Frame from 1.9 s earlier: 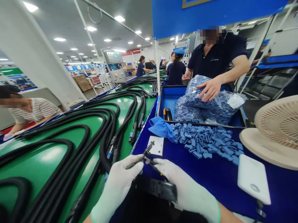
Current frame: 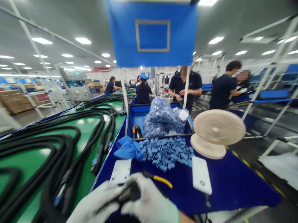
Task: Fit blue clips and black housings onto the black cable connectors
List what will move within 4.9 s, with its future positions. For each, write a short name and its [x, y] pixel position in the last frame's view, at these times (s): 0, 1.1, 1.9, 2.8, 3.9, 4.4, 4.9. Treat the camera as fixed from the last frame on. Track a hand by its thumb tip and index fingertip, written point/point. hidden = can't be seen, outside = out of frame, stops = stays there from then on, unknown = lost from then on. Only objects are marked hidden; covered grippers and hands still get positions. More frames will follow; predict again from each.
black hose with connector: [116, 198] outside [47, 219] outside [71, 192] [96, 132] [105, 133]
small blue clip: hidden hidden hidden hidden hidden [163, 168] [137, 167]
left hand: [118, 202]/[123, 192] [110, 200]/[111, 206] [108, 202]/[106, 211] [119, 198]/[128, 189] [92, 187]/[96, 182] [114, 146]/[113, 144] [118, 151]/[116, 150]
right hand: [122, 217]/[125, 189] [126, 212]/[127, 195] [130, 203]/[131, 187] [127, 211]/[128, 192] outside/[122, 213] [167, 172]/[160, 166] [134, 172]/[132, 173]

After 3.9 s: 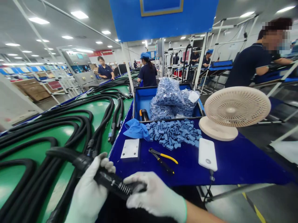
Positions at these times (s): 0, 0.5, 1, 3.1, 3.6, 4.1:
black hose with connector: [84, 162] [101, 112] [110, 114] outside outside [44, 204]
small blue clip: hidden [167, 148] [143, 146] outside hidden hidden
left hand: [102, 159]/[105, 156] [119, 126]/[119, 124] [124, 131]/[122, 130] outside outside outside
right hand: [129, 194]/[131, 180] [172, 151]/[165, 146] [140, 149]/[138, 150] [130, 130]/[128, 129] outside outside

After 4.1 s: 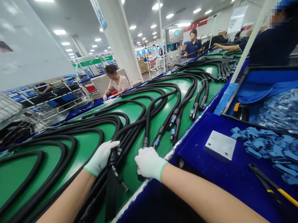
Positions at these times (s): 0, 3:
yellow-handled pliers: [270, 186] [269, 174]
black hose with connector: [115, 149] [188, 137]
left hand: [121, 142]/[119, 146] [245, 144]/[238, 140]
right hand: [138, 172]/[140, 163] [296, 205]/[278, 178]

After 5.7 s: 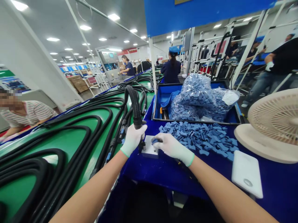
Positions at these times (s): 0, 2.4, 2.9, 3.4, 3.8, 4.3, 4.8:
yellow-handled pliers: [185, 168] [185, 168] [185, 168] [164, 169] [143, 174] [148, 174] [156, 174]
black hose with connector: hidden [39, 193] [75, 209] [75, 189] [87, 177] [90, 178] [96, 172]
right hand: [156, 143]/[154, 143] outside unknown

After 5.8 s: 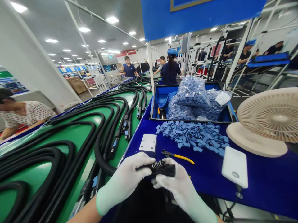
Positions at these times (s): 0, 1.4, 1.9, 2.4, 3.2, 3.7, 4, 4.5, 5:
black hose with connector: [105, 167] [108, 164] [121, 108] [128, 108] [133, 110] [125, 111] [78, 169] [84, 183] hidden
black hose with connector: hidden hidden hidden hidden hidden hidden hidden outside [85, 166]
small blue clip: hidden hidden hidden [180, 148] [145, 136] [135, 140] [49, 217] outside hidden
left hand: [150, 171]/[157, 167] [124, 163]/[128, 159] [140, 123]/[137, 118] [143, 122]/[141, 119] [144, 127]/[143, 121] [133, 125]/[134, 125] [74, 175]/[77, 170] outside/[41, 218] [86, 177]/[81, 164]
right hand: [155, 181]/[159, 170] [155, 188]/[152, 172] [184, 147]/[182, 145] [180, 149]/[182, 149] [146, 140]/[146, 141] [141, 144]/[143, 143] [144, 145]/[142, 144] [139, 149]/[139, 146] [124, 222]/[116, 206]

